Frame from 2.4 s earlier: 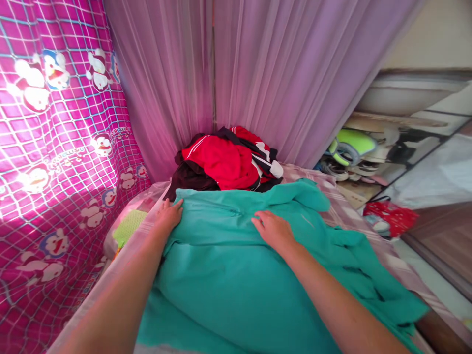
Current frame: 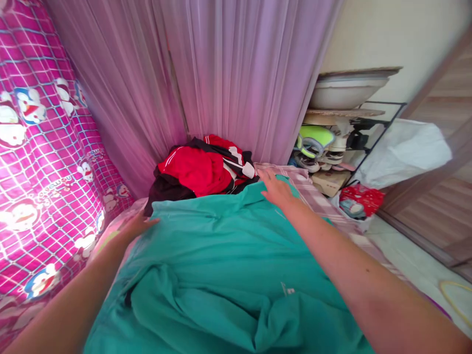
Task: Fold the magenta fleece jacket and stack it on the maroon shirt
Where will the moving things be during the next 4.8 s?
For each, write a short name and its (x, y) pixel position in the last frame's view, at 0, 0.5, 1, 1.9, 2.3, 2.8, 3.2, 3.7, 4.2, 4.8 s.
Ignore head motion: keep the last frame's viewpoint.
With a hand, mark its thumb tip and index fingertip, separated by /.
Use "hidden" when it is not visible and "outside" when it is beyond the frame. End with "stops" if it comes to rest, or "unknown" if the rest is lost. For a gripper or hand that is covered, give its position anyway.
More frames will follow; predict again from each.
teal fleece jacket: (225, 261) (226, 256) (239, 220) (229, 239) (227, 244) (227, 249) (226, 246) (225, 247) (229, 244) (232, 242)
right hand: (264, 191)/(259, 172) (276, 162)/(273, 159) unknown

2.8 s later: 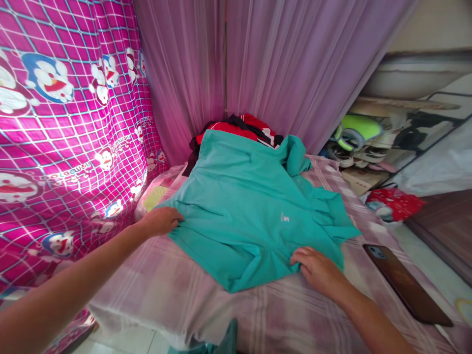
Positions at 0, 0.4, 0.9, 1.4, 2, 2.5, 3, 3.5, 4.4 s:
left hand: (177, 219)/(184, 220) (194, 215)/(198, 211) (173, 207)/(174, 205) (174, 208)/(178, 204) (173, 208)/(180, 204) (181, 200)/(185, 199) (190, 199)/(188, 191) (189, 198)/(188, 191) (190, 201)/(190, 196)
right hand: (307, 266)/(292, 268) (241, 223)/(234, 212) (210, 210)/(214, 215) (180, 204)/(180, 205) (195, 208)/(196, 210) (205, 204)/(203, 198) (198, 208)/(200, 211) (219, 213)/(222, 217) (282, 222)/(282, 217)

